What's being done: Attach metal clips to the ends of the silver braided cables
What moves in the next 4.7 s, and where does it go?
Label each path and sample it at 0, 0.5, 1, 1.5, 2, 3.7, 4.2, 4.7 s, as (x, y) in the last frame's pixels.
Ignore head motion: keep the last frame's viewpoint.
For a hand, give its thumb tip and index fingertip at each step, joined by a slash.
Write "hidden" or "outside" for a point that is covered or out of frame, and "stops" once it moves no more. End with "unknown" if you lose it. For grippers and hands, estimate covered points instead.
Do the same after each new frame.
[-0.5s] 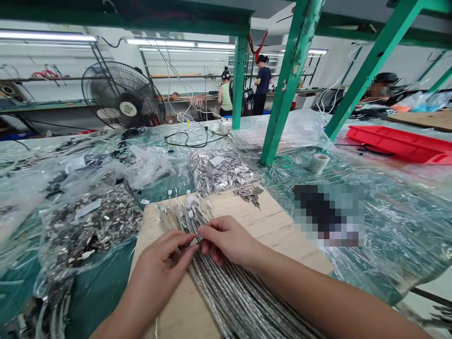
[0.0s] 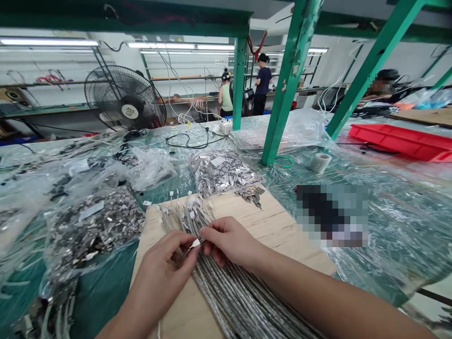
silver braided cable: (160, 329) (159, 330) (159, 329) (157, 325) (159, 312) (156, 334) (153, 337) outside
left hand: (200, 246)/(200, 246) (198, 246)/(197, 248) (198, 246)/(198, 249) (202, 242)/(201, 238) (197, 242)/(197, 261) (194, 251)/(191, 273) (197, 273)/(204, 257) (193, 262)/(205, 250)
right hand: (199, 231)/(204, 246) (198, 231)/(204, 247) (198, 231)/(205, 247) (198, 228)/(206, 244) (199, 226)/(208, 244) (198, 250)/(204, 258) unknown

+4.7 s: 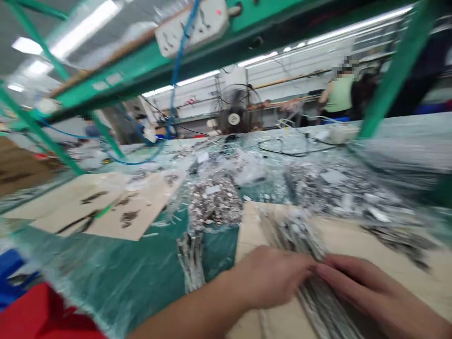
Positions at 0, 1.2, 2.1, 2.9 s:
silver braided cable: (261, 318) (264, 321) (266, 325) (271, 320)
left hand: (312, 280)/(324, 275) (321, 269)/(318, 287) (314, 266)/(319, 269) (318, 267)/(316, 265)
right hand: (306, 263)/(314, 274) (317, 257)/(326, 276) (321, 257)/(328, 276) (322, 250)/(328, 276)

